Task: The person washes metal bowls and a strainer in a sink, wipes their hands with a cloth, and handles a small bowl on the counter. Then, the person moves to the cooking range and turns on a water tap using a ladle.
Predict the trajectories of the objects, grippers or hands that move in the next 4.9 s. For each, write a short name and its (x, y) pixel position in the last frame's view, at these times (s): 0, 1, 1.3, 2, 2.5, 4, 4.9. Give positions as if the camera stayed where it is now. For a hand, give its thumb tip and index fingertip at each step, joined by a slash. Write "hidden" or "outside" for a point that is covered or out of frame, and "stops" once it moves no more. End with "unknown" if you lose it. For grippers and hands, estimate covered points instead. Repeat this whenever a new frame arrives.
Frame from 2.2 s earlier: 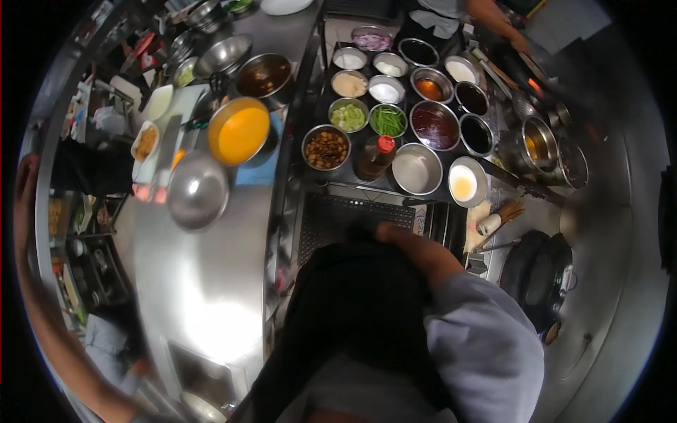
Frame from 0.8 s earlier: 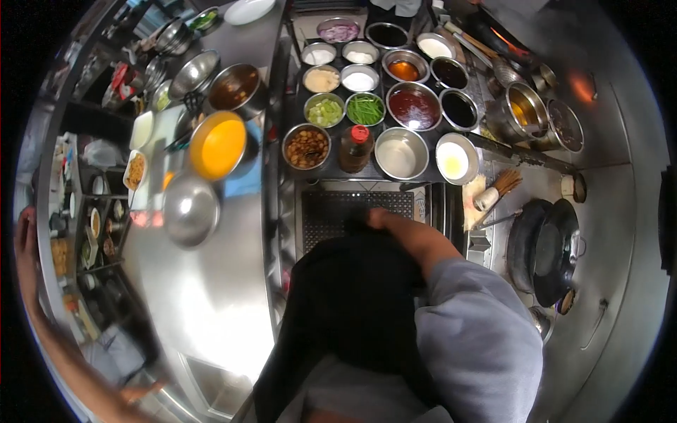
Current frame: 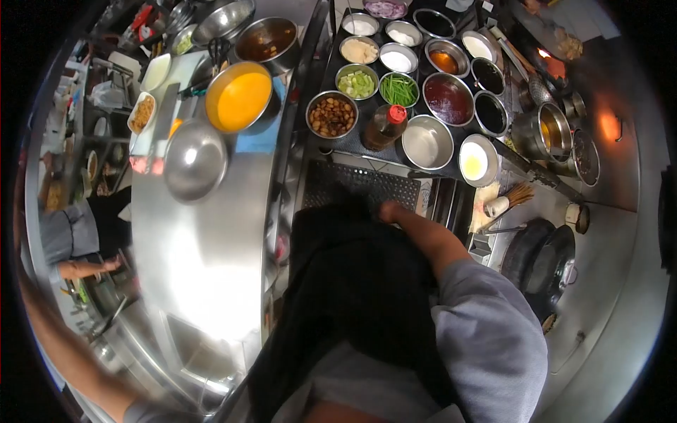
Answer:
round steel lid: hidden hidden hidden (291, 147) (291, 147) (306, 165) (394, 152)
right hand: (376, 213)/(378, 211) (362, 233)/(363, 231) (326, 196)/(327, 190) (279, 207)/(272, 197) (293, 178)/(291, 165) (317, 169)/(317, 168) (411, 166)/(412, 163)

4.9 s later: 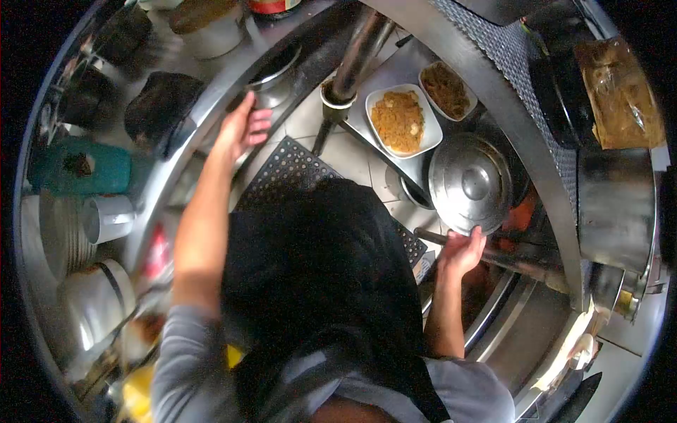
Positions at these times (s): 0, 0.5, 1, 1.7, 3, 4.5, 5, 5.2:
round steel lid: (472, 184) (468, 169) stops
steel mixing bowl: (273, 76) (277, 68) (272, 83) (267, 141) hidden hidden hidden hidden
left hand: (253, 94)/(262, 103) (249, 78)/(265, 83) (250, 107)/(258, 107) (244, 177)/(251, 178) unknown
right hand: (479, 226)/(479, 221) (474, 210)/(471, 208) (376, 207)/(380, 202) (301, 166)/(302, 159) unknown

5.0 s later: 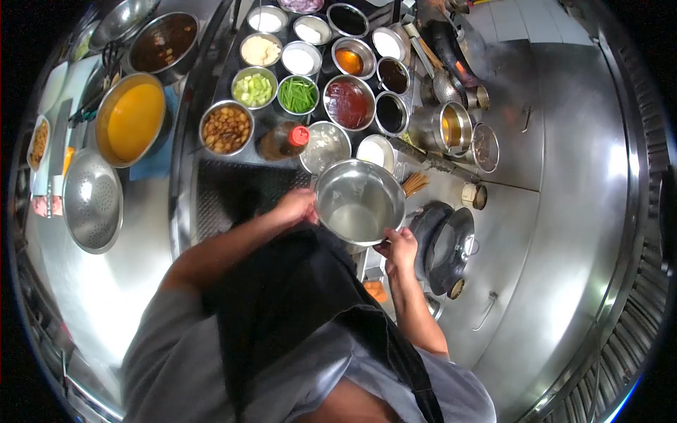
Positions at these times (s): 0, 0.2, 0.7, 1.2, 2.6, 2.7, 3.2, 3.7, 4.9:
steel mixing bowl: (360, 202) (361, 202) (363, 203) (363, 200) (312, 252) (295, 253) (222, 216) (194, 181) (186, 148)
left hand: (314, 190)/(318, 199) (315, 191)/(319, 199) (318, 191)/(322, 200) (318, 188)/(322, 198) (298, 272)/(298, 268) (284, 274)/(284, 268) (224, 238)/(224, 234) (196, 201)/(200, 198) (292, 164)/(292, 164)
right hand: (388, 227)/(391, 228) (389, 227)/(392, 229) (392, 226)/(397, 231) (393, 226)/(394, 226) (340, 253)/(344, 253) (323, 250)/(326, 251) (288, 260)/(293, 250) (289, 259)/(293, 246) (297, 256)/(298, 248)

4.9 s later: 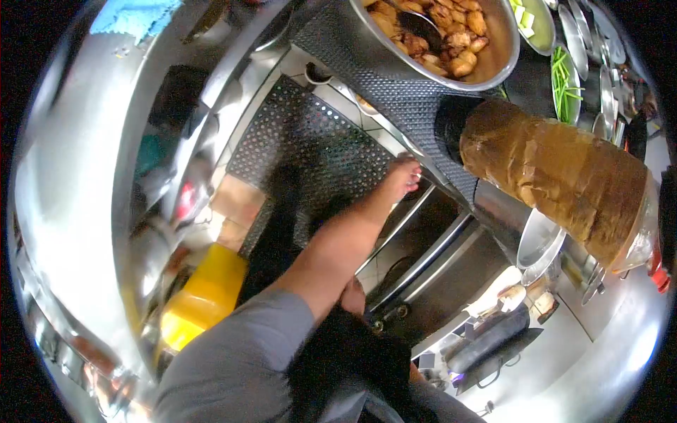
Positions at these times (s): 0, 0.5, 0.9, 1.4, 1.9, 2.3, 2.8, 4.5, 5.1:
round steel lid: (415, 152) (414, 149) (281, 152) (268, 43) hidden hidden hidden hidden hidden
left hand: (418, 160)/(417, 159) (417, 166)/(416, 167) (271, 186)/(271, 187) (247, 65)/(253, 67) (289, 187)/(287, 189) (288, 281)/(284, 278) unknown
right hand: (343, 280)/(350, 268) (348, 285)/(350, 272) (332, 284)/(346, 269) (348, 282)/(350, 268) (334, 287)/(339, 280) (360, 296)/(361, 284) (365, 253)/(369, 246) unknown

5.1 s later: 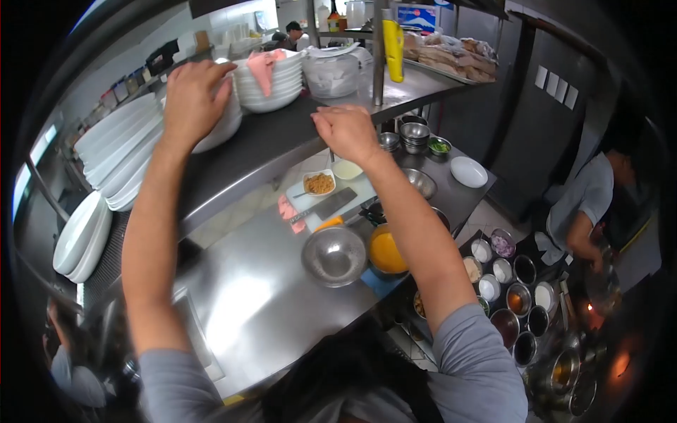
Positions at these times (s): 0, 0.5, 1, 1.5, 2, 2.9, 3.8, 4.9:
left hand: (226, 78)/(231, 65) (277, 53)/(266, 50) (270, 54)/(263, 49) (306, 60)/(305, 54) (324, 76)/(319, 72) (329, 118)/(322, 117) (323, 114)/(317, 115) (322, 113)/(319, 111)
right hand: (317, 120)/(318, 113) (331, 118)/(335, 119) (332, 122)/(337, 124) (330, 121)/(336, 125) (331, 122)/(336, 126) (336, 121)/(336, 125) stops

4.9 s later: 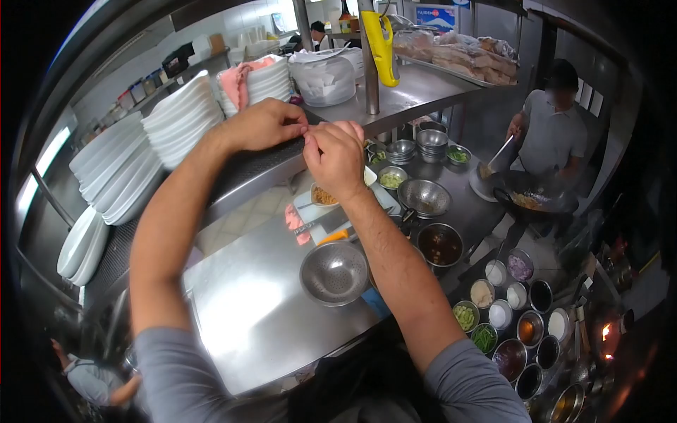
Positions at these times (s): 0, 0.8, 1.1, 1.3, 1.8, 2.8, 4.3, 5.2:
left hand: (301, 127)/(299, 125) (301, 128)/(303, 125) (303, 127)/(303, 126) (308, 133)/(306, 130) (292, 87)/(296, 71) (389, 411)/(389, 410) outside/(400, 421) (399, 421)/(400, 418)
right hand: (310, 136)/(312, 136) (311, 136)/(311, 133) (309, 141)/(312, 136) (317, 181)/(324, 150) (365, 378)/(365, 370) outside unknown

